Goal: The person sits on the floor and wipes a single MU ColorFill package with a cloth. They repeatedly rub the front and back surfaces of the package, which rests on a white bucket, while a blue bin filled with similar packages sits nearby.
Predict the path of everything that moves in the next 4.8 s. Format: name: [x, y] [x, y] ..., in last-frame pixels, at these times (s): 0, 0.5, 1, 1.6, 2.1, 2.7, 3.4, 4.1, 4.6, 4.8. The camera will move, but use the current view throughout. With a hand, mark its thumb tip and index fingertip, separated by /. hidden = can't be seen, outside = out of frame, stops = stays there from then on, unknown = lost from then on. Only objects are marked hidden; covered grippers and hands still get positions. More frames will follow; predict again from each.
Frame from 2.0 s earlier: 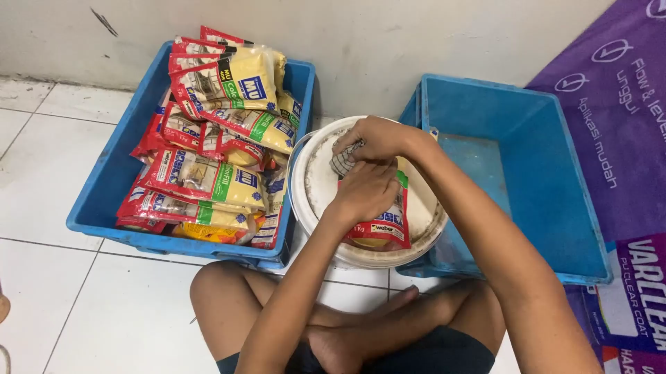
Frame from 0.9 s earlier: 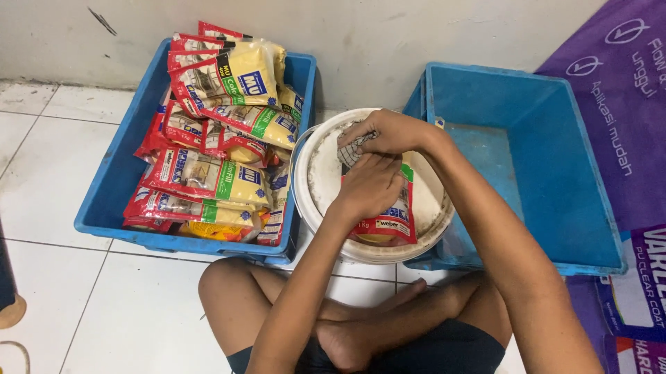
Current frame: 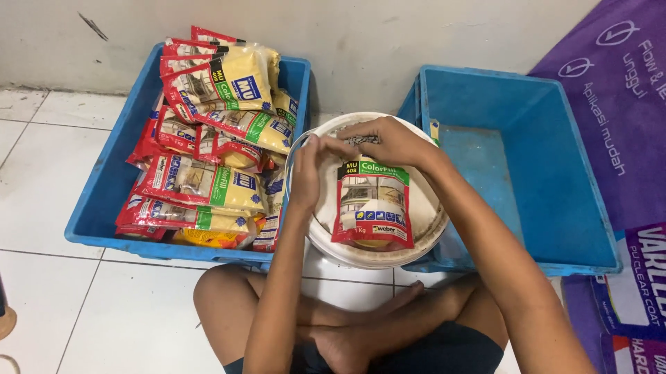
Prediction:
grey checked cloth: [361, 139] [365, 179] [380, 155] [379, 145] [377, 162] [374, 186] [385, 153] [392, 153] [388, 170] [389, 191]
left hand: [311, 132]/[357, 150] [339, 88]/[342, 77] [365, 141]/[363, 118] [344, 151]/[359, 139] [339, 147]/[359, 139] [335, 141]/[360, 150] [341, 138]/[360, 158] [354, 147]/[366, 138] stops
right hand: [355, 148]/[331, 139] [367, 182]/[353, 164] [377, 156]/[361, 141] [382, 153]/[369, 132] [381, 168]/[364, 149] [382, 196]/[358, 177] [391, 161]/[377, 143] [394, 162]/[382, 142] [392, 178]/[377, 155] [393, 203]/[376, 178]

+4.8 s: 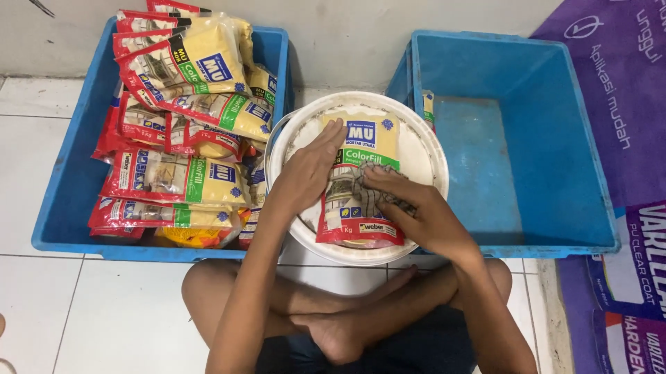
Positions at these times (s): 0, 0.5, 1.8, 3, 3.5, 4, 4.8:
grey checked cloth: [376, 192] [365, 239] [382, 147] [339, 187] [354, 211] [350, 216] [328, 220]
left hand: [333, 143]/[349, 127] [337, 145]/[348, 127] [332, 144]/[347, 130] [315, 138]/[348, 132] [318, 135]/[352, 132] [321, 139]/[353, 135] [315, 136]/[353, 133]
right hand: [380, 205]/[360, 178] [375, 259]/[352, 234] [383, 156]/[376, 129] [340, 188]/[324, 171] [358, 212]/[336, 196] [354, 219]/[331, 206] [331, 224]/[323, 216]

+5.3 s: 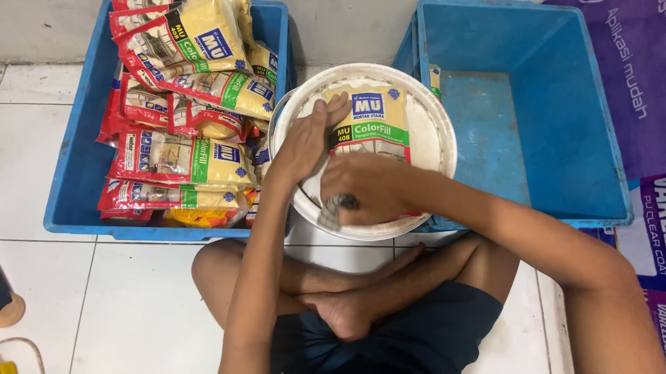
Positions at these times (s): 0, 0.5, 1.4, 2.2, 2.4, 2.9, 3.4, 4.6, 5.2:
grey checked cloth: [334, 210] [348, 177] [352, 175] [353, 146] [361, 178] [362, 177] [374, 112] [380, 181] [376, 93]
left hand: [313, 100]/[355, 104] [317, 106]/[355, 104] [322, 108]/[354, 100] [321, 108]/[348, 98] [322, 107]/[350, 98] [327, 106]/[350, 97] stops
right hand: [337, 215]/[332, 206] [350, 175]/[328, 173] [357, 175]/[334, 172] [361, 148]/[338, 141] [367, 177]/[343, 173] [371, 181]/[347, 178] [379, 119]/[359, 103] [390, 191]/[365, 179] [378, 102]/[368, 77]

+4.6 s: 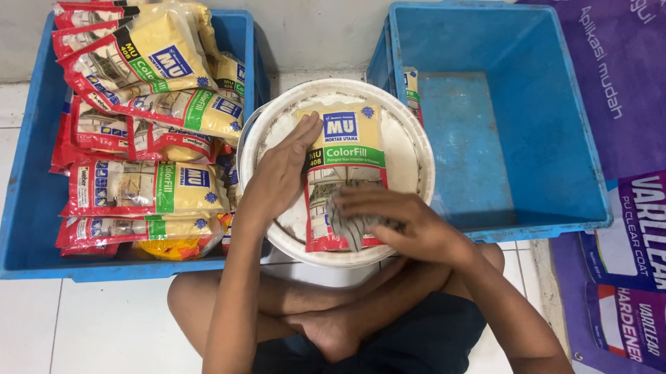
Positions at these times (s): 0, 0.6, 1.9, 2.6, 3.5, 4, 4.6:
grey checked cloth: [355, 218] [347, 115] [364, 227] [367, 235] [292, 254] [286, 218] [290, 159]
left hand: [293, 139]/[321, 123] [293, 140]/[321, 125] [300, 142]/[323, 123] [300, 143]/[323, 122] [286, 138]/[322, 126] [282, 134]/[323, 125] [226, 151]/[287, 112]
right hand: [366, 228]/[339, 217] [351, 124]/[338, 99] [375, 245]/[361, 212] [379, 255]/[371, 218] [298, 251]/[294, 243] [297, 210]/[296, 205] [294, 156]/[292, 150]

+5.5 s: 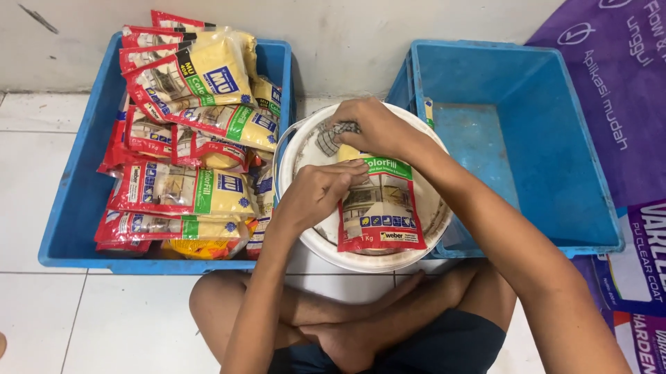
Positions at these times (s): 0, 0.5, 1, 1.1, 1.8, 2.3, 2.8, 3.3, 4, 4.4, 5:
grey checked cloth: [334, 135] [356, 128] [331, 134] [342, 131] [387, 130] [402, 194] [393, 139] [374, 205] [364, 220] [362, 229] [322, 232]
left hand: [349, 171]/[371, 181] [345, 169]/[370, 180] [349, 169]/[369, 182] [345, 170]/[367, 180] [359, 178]/[372, 161] [361, 180]/[372, 160] [361, 179]/[372, 160] [335, 155]/[369, 159] [335, 157]/[371, 162] [333, 156]/[371, 160] [326, 152]/[368, 163]
right hand: [336, 138]/[331, 133] [357, 130]/[350, 124] [333, 141]/[330, 125] [345, 136]/[340, 122] [392, 134]/[383, 121] [413, 209]/[408, 187] [398, 150]/[392, 130] [395, 221]/[378, 199] [350, 268]/[344, 229] [364, 256]/[343, 239] [334, 243]/[320, 216]

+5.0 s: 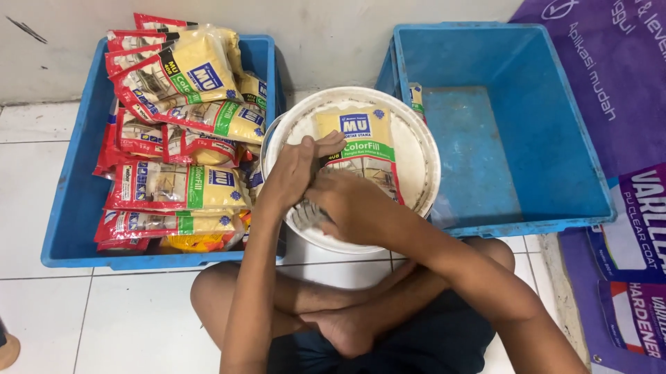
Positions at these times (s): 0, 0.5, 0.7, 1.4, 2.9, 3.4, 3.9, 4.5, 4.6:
grey checked cloth: [308, 215] [314, 232] [330, 230] [382, 158] [339, 119] [318, 126] [320, 121] [340, 119] [353, 116]
left hand: [301, 132]/[347, 143] [305, 131]/[349, 141] [306, 129]/[351, 141] [309, 127]/[351, 139] [324, 153]/[353, 164] [317, 147]/[352, 167] [324, 155]/[351, 170] stops
right hand: [320, 225]/[305, 199] [327, 235]/[314, 230] [343, 235]/[321, 226] [390, 175]/[381, 147] [350, 129]/[331, 115] [307, 142]/[308, 121] [318, 131]/[314, 127] [338, 131]/[333, 122] [354, 128]/[348, 114]

